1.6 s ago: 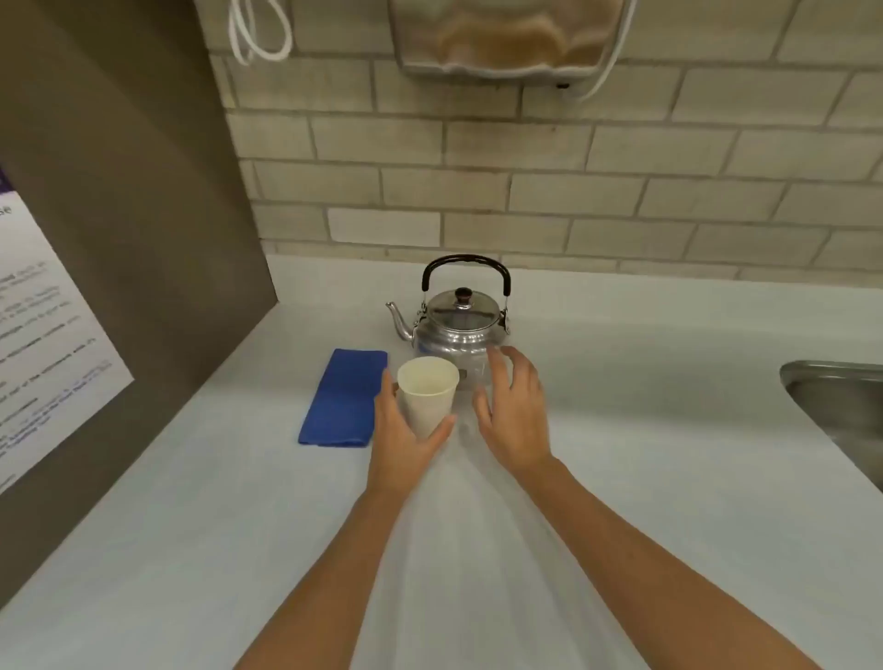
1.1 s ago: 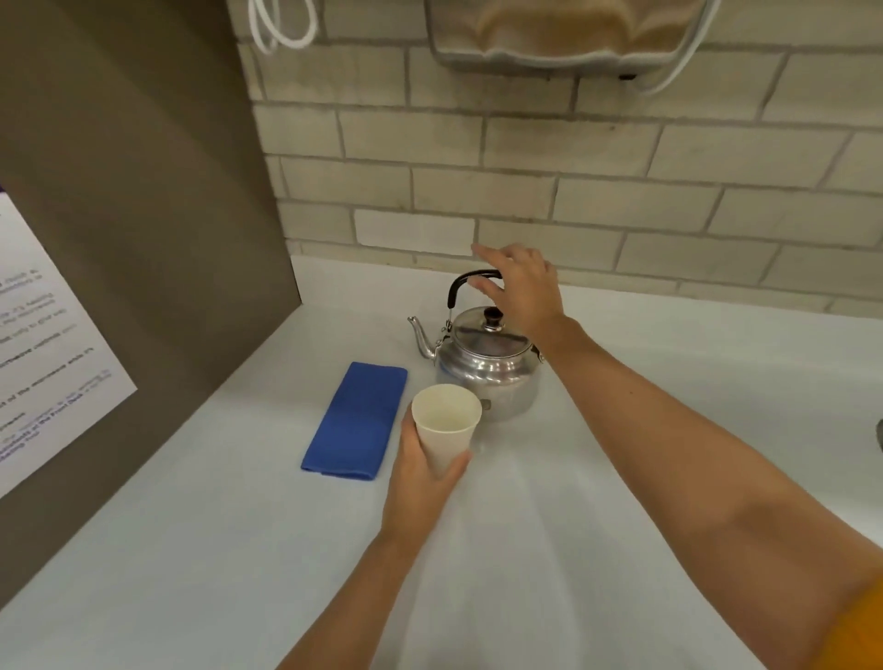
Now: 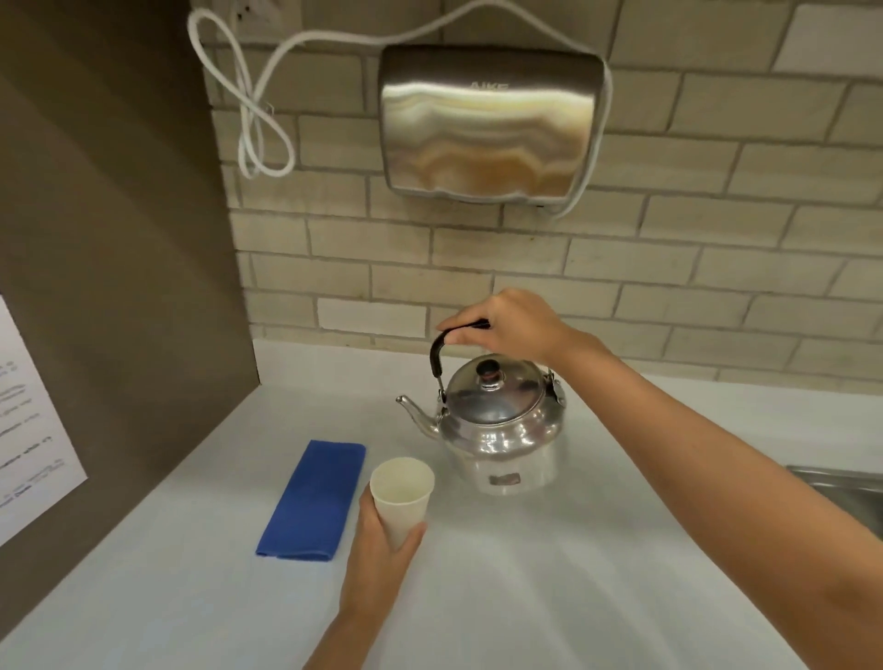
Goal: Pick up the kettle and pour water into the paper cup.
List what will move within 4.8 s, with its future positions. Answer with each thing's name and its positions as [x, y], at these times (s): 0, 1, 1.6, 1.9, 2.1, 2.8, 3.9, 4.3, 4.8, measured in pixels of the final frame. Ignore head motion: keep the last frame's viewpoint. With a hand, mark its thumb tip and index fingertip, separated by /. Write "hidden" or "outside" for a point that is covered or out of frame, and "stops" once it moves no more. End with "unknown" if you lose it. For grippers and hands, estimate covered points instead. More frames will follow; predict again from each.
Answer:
silver kettle with black handle: [499, 426] [524, 459] [532, 461] [536, 462] [537, 458] [540, 462] [532, 456] [532, 464] [514, 445]
right hand: [446, 337]/[439, 325] [407, 404]/[404, 391] [413, 403]/[411, 390] [415, 402]/[413, 391] [415, 399]/[413, 389] [416, 404]/[414, 392] [408, 401]/[406, 389] [423, 398]/[420, 389] [473, 348]/[468, 341]

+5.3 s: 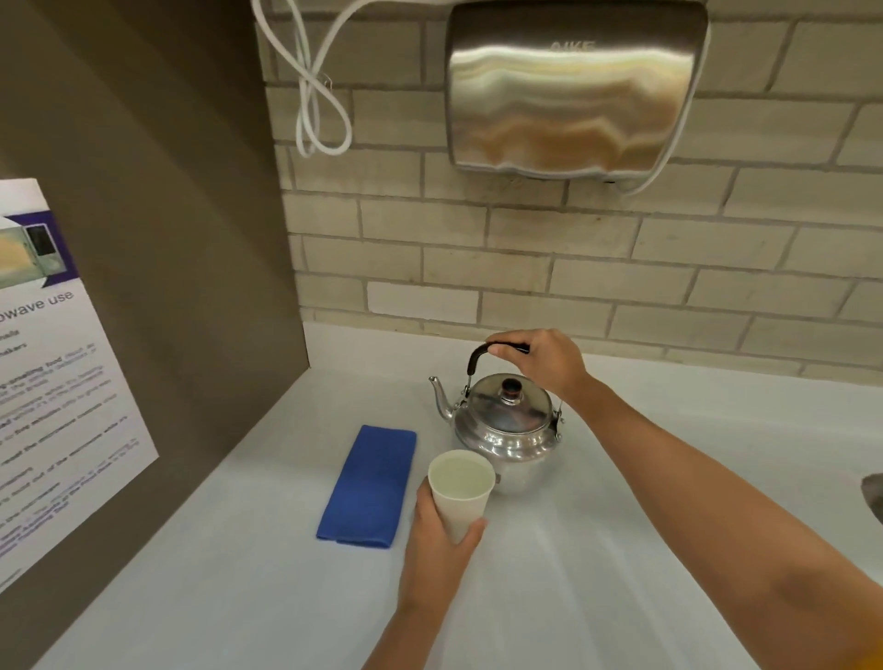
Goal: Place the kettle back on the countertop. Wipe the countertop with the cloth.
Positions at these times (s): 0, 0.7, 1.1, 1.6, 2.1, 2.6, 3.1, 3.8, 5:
folded blue cloth: [368, 486] [368, 486] [368, 486] [377, 480] [340, 584] outside outside [600, 562] [562, 650]
left hand: [489, 518]/[436, 469] [487, 526]/[434, 468] [416, 527]/[406, 464] [396, 460]/[396, 432] [359, 555]/[350, 510] [383, 642]/[348, 594] outside/[480, 616] [626, 531]/[602, 491] [592, 612]/[558, 555]
right hand: [488, 347]/[486, 342] [514, 348]/[516, 319] [541, 528]/[537, 494] [540, 561]/[543, 525] [548, 559]/[553, 515] [610, 598]/[588, 556] [670, 588]/[652, 541] [708, 561]/[699, 521] [616, 589]/[597, 555]

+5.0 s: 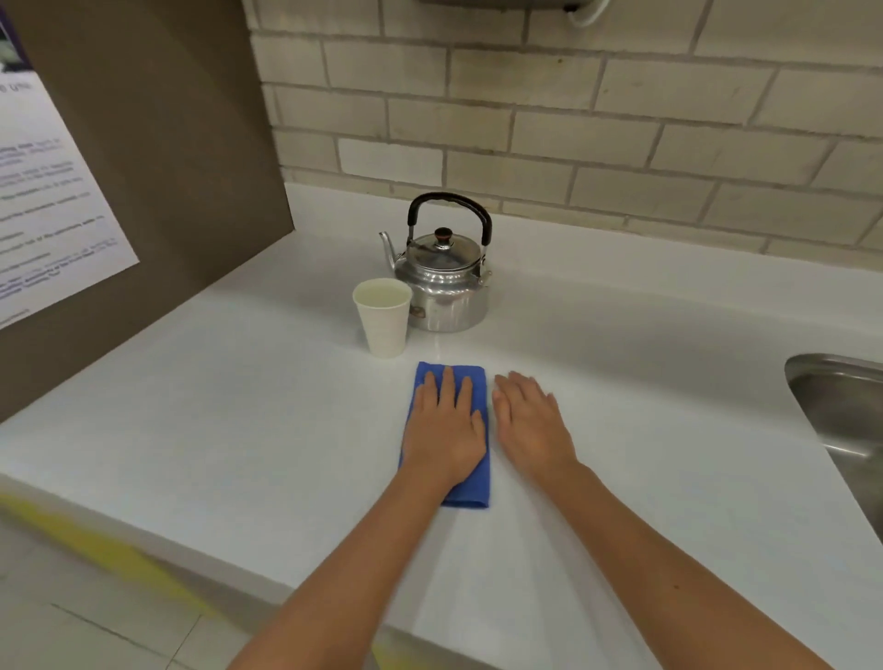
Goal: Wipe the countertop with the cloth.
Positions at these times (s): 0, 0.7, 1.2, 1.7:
folded blue cloth: [448, 432] [268, 451] [310, 311] [338, 315]
left hand: [474, 405]/[460, 367] [296, 420]/[284, 382] [329, 296]/[325, 275] [360, 300]/[361, 278]
right hand: [498, 392]/[497, 374] [432, 382]/[439, 365] [464, 342]/[480, 325] [469, 332]/[488, 316]

